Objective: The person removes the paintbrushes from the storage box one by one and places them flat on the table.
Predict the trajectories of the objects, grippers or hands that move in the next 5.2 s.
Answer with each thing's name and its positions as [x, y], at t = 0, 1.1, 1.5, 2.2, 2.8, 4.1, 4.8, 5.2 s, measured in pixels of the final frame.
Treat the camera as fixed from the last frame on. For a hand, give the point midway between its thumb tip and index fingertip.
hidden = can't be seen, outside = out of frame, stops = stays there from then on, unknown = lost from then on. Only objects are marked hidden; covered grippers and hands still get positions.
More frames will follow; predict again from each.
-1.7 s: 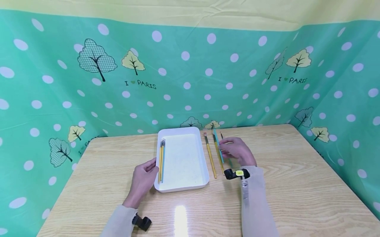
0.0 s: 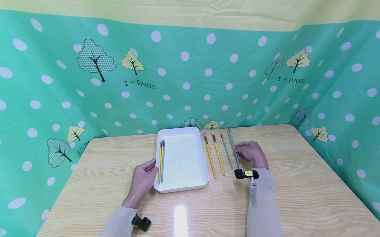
right hand: [234, 149] [236, 154] [236, 155] [236, 155] [235, 149] [208, 145] [194, 147] [188, 150]

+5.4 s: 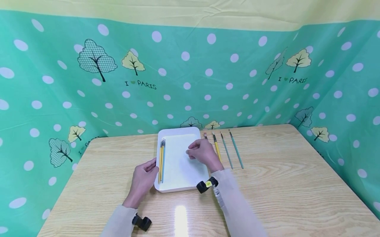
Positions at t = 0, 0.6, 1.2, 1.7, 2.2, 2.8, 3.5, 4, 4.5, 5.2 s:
thin yellow paintbrush: [162, 161] [162, 161] [162, 161] [162, 161] [162, 164] [161, 165] [164, 163] [167, 160] [171, 158] [176, 155]
right hand: [185, 152] [176, 158] [166, 163] [162, 166] [157, 172] [156, 172] [160, 169] [164, 165] [167, 163] [173, 159]

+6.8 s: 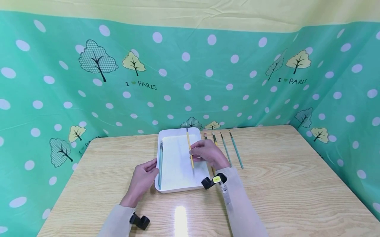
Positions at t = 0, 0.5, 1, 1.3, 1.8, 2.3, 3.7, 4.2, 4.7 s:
thin yellow paintbrush: [190, 148] [194, 146] [199, 143] [205, 143] [211, 142] [216, 142] [230, 142] [235, 144] [240, 144]
right hand: [188, 152] [192, 150] [198, 148] [203, 147] [210, 146] [215, 146] [230, 145] [235, 147] [240, 148]

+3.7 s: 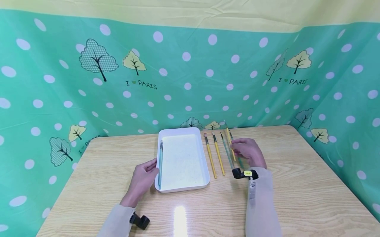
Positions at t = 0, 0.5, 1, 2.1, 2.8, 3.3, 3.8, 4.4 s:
thin yellow paintbrush: [230, 142] [235, 143] [239, 144] [242, 147] stops
right hand: [230, 145] [236, 147] [240, 148] [244, 153] [245, 155] [245, 155] [245, 154] [239, 147]

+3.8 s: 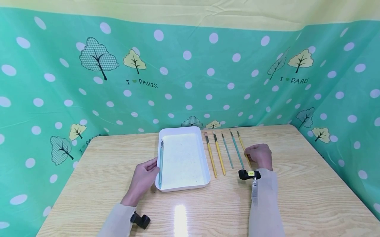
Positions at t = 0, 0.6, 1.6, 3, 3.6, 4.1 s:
right hand: [245, 153] [240, 147] [225, 144] [202, 144] [192, 148] [185, 152]

